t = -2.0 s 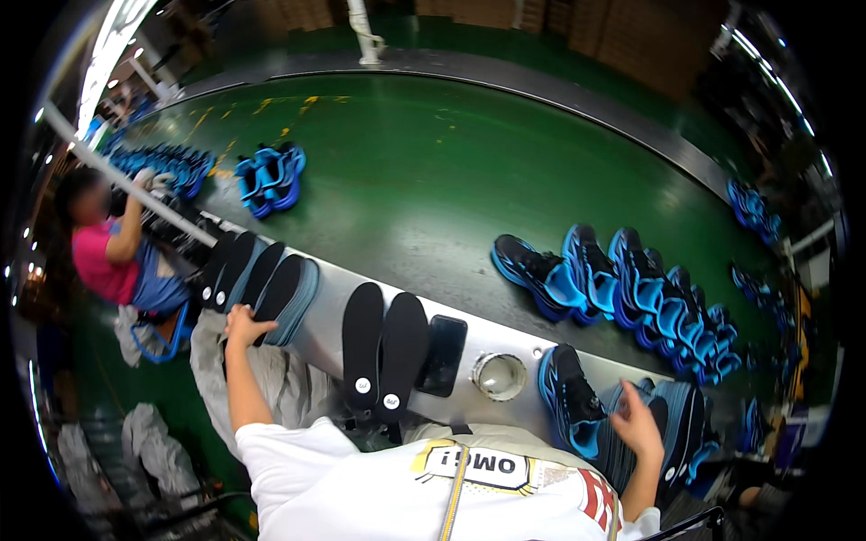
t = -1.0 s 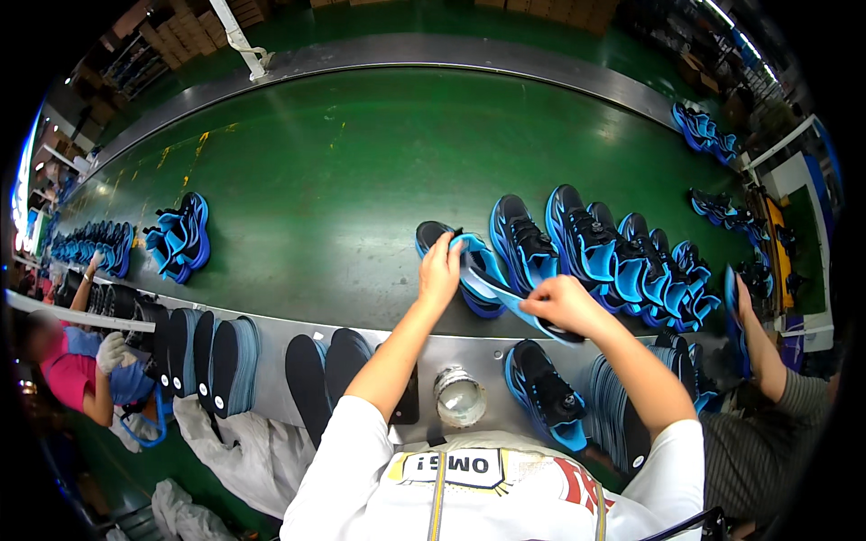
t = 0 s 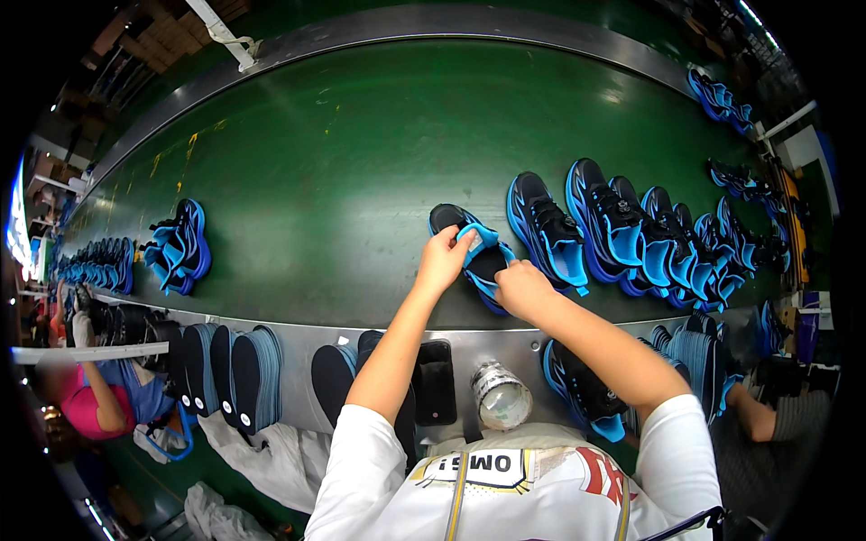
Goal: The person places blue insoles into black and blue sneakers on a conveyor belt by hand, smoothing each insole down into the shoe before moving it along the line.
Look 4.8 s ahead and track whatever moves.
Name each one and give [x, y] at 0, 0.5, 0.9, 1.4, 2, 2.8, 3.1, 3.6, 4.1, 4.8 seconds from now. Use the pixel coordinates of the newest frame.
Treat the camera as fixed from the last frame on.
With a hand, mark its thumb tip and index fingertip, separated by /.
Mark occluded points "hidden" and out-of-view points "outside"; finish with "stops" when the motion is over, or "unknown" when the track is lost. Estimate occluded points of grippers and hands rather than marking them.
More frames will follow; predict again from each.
black and blue sneaker: [472, 257] [469, 253] [469, 254] [472, 258] [477, 261] [524, 325] [563, 397] [581, 399] stops
black and blue sneaker: [545, 233] [545, 233] [545, 233] [545, 233] [545, 233] [545, 233] [545, 233] [545, 233] [536, 234] [524, 242]
blue insole with black top: [489, 268] [480, 272] [483, 274] [488, 275] [496, 276] [551, 347] [587, 423] hidden hidden hidden
left hand: [475, 235]/[466, 242] [469, 241]/[461, 255] [471, 246]/[465, 256] [489, 251]/[478, 237] [486, 255]/[469, 240] [532, 287]/[520, 280] [542, 437]/[551, 406] [529, 361]/[522, 345] [533, 242]/[543, 207] [513, 199]/[499, 199]
right hand: [501, 297]/[507, 289] [490, 286]/[491, 281] [499, 296]/[500, 288] [474, 285]/[470, 277] [525, 325]/[524, 313] [558, 392]/[560, 375] [582, 454]/[583, 441] [722, 414]/[733, 403] [724, 406]/[731, 403] [679, 445]/[697, 441]

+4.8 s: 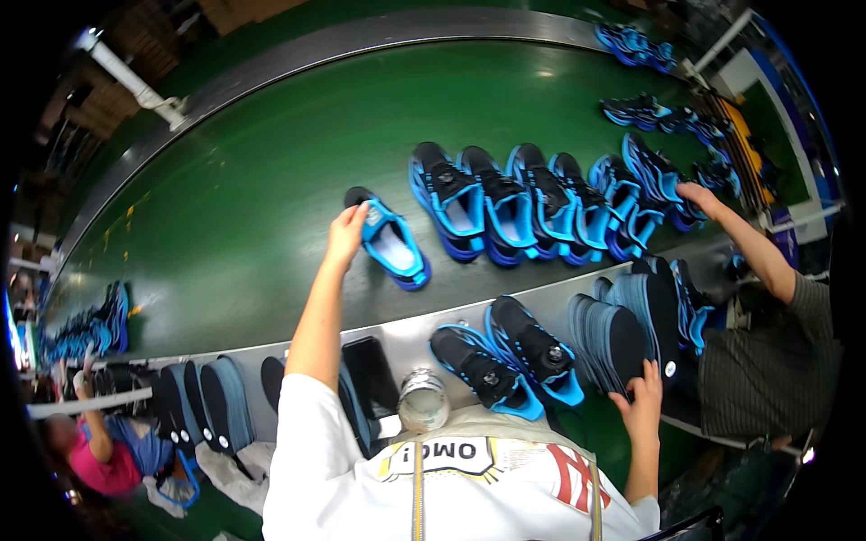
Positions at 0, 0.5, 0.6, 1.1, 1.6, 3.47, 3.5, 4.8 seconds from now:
black and blue sneaker: [533, 349] [533, 349] [533, 349] [533, 349] [533, 349] [547, 346] [548, 347] outside
black and blue sneaker: [486, 371] [486, 371] [486, 371] [486, 371] [486, 371] [486, 371] [486, 371] [602, 524]
black and blue sneaker: [387, 239] [392, 255] [389, 254] [378, 251] [373, 254] [367, 257] [365, 257] hidden
blue insole with black top: [626, 352] [528, 262] [455, 262] [402, 255] [400, 260] [377, 264] [374, 262] hidden
left hand: [364, 206]/[362, 207] [383, 231]/[372, 227] [387, 232]/[376, 227] [373, 226]/[376, 238] [372, 234]/[372, 235] [347, 250]/[345, 242] [341, 248]/[339, 241] [590, 538]/[597, 535]
right hand: [616, 396]/[635, 388] [550, 319]/[556, 286] [488, 294]/[488, 281] [406, 273]/[406, 264] [405, 271]/[407, 270] [542, 414]/[545, 392] [542, 419]/[547, 397] outside

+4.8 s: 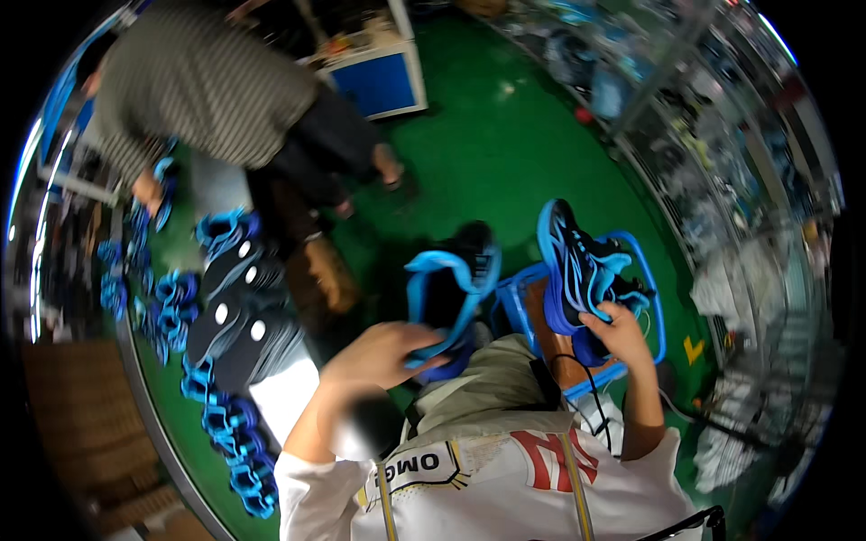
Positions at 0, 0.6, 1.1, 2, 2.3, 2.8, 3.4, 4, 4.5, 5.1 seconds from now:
black and blue sneaker: [582, 277] [597, 336] hidden hidden hidden hidden hidden hidden hidden hidden
black and blue sneaker: [453, 298] [565, 305] hidden hidden hidden hidden hidden hidden hidden hidden
black and blue sneaker: [253, 506] [253, 506] [253, 506] [258, 514] [259, 517] [258, 516] [259, 519] [243, 489] [257, 483] [253, 484]
black and blue sneaker: [242, 481] [242, 481] [242, 481] [252, 484] [256, 485] [257, 483] [266, 486] [246, 451] stops
black and blue sneaker: hidden hidden [198, 393] [198, 393] [198, 393] [198, 393] [196, 401] [177, 387] stops
blue insole with black top: hidden hidden hidden hidden hidden hidden hidden hidden [228, 252] [124, 276]
left hand: [428, 372]/[435, 347] [543, 356]/[550, 325] [316, 492]/[315, 496] [278, 474]/[266, 484] [284, 479]/[268, 487] [284, 483]/[274, 488] [294, 494]/[286, 495] [251, 436]/[251, 449] [258, 496]/[252, 501] [250, 487]/[243, 497]
right hand: [579, 323]/[590, 320] [575, 373]/[585, 359] [400, 382]/[395, 362] [238, 491]/[233, 486] [231, 484]/[225, 482] [246, 455]/[237, 461] [214, 422]/[209, 407] [182, 352]/[172, 357] [258, 258]/[247, 263] [133, 266]/[133, 260]

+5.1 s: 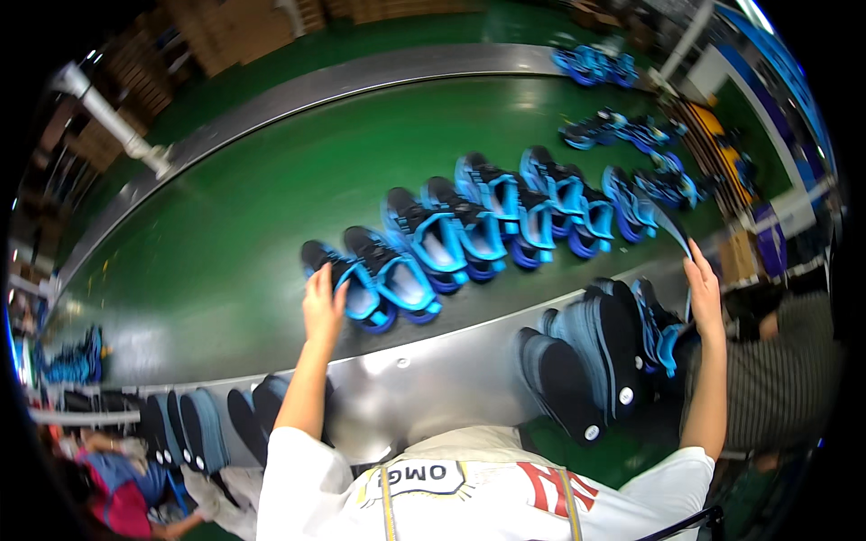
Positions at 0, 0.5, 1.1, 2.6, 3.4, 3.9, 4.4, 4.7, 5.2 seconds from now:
black and blue sneaker: [346, 285] [337, 294] [329, 296] [336, 306] stops
blue insole with black top: [670, 227] [358, 294] [353, 297] [355, 313] [353, 315] [360, 317] [369, 317] [359, 319] [341, 323]
left hand: [344, 284]/[328, 264] [328, 260]/[327, 276] [326, 273]/[325, 281] [323, 291]/[318, 286] [324, 293]/[323, 289] [320, 294]/[320, 288] [325, 289]/[322, 283] [319, 290]/[310, 284] [319, 292]/[304, 280]
right hand: [680, 270]/[680, 252] [384, 314]/[389, 310] [373, 312]/[376, 308] [392, 328]/[388, 321] [372, 334]/[376, 323] [368, 331]/[373, 327] [380, 331]/[369, 330] [358, 329]/[348, 320] [344, 337]/[349, 327]

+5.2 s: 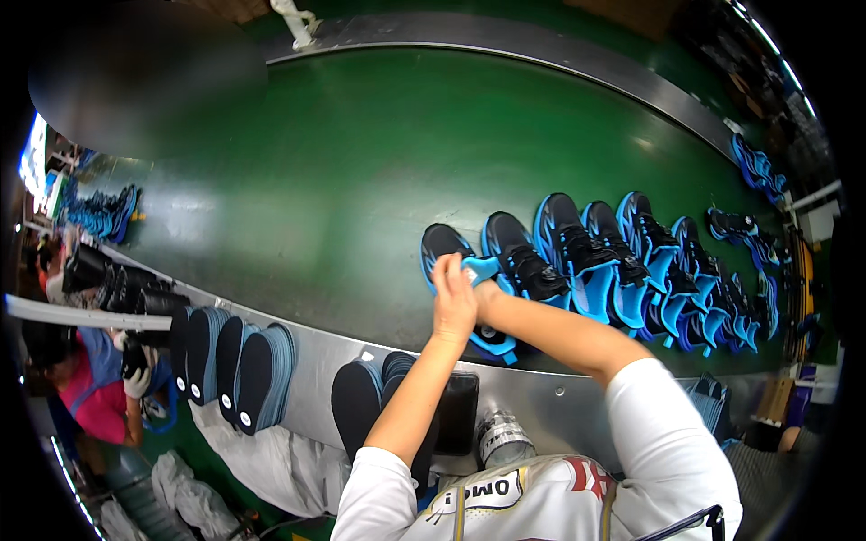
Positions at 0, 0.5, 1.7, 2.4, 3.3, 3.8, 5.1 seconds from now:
black and blue sneaker: [467, 291] [448, 293] [430, 296] stops
black and blue sneaker: [522, 264] [522, 264] [521, 293] [513, 297] [506, 297] [505, 295] [517, 307]
blue insole with black top: [461, 306] [442, 303] [437, 316] [437, 316] [437, 316] [437, 316] hidden
blue insole with black top: hidden [737, 437] [736, 372] [534, 318] [512, 307] hidden hidden
left hand: [468, 274]/[459, 256] [422, 278]/[420, 250] [524, 285]/[513, 250] [518, 272]/[499, 259] [500, 281]/[486, 272] [513, 285]/[497, 275] [526, 345]/[533, 342]
right hand: [463, 325]/[466, 312] [559, 373]/[550, 333] [717, 338]/[712, 336] [529, 341]/[541, 321] [510, 324]/[512, 316] [489, 314]/[481, 291] [630, 330]/[645, 284]

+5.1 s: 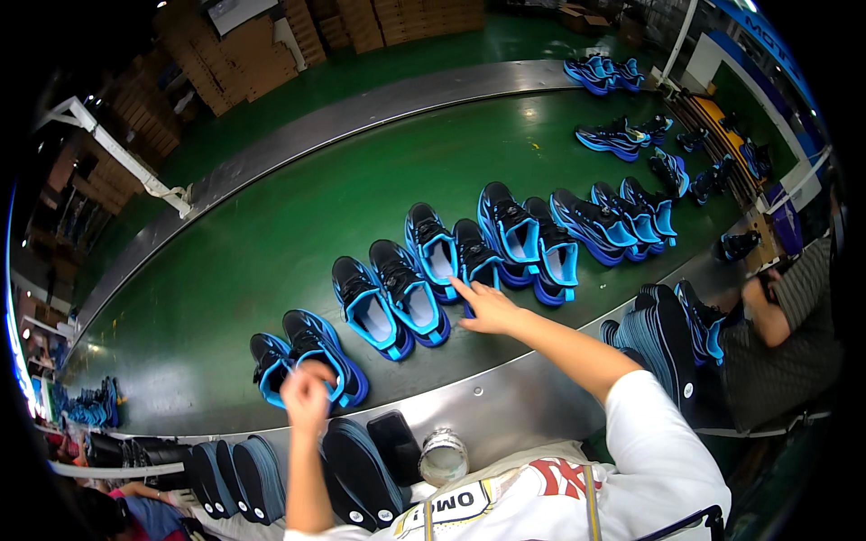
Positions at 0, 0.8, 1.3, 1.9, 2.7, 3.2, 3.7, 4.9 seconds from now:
black and blue sneaker: [371, 308] [371, 308] [390, 298] [492, 271] [480, 287] [479, 295] stops
black and blue sneaker: [410, 292] [410, 292] [426, 283] [513, 258] stops
black and blue sneaker: [433, 252] [537, 221] [547, 224] stops
black and blue sneaker: [476, 262] [583, 228] stops
blue insole with black top: hidden hidden [673, 310] [689, 305] [565, 275] [508, 301] [492, 300] [509, 320]
left hand: [319, 386]/[321, 382] [414, 380]/[390, 352] [449, 325]/[420, 316] [495, 282]/[482, 250] [469, 263]/[462, 275] [472, 272]/[467, 278] [471, 273]/[466, 283] [475, 287]/[462, 272]
right hand: [460, 323]/[449, 278] [556, 243]/[567, 235] [677, 334]/[675, 326] [706, 324]/[716, 313] [602, 308]/[580, 266] [544, 319]/[545, 315] [504, 319]/[505, 302] [479, 319]/[467, 312]

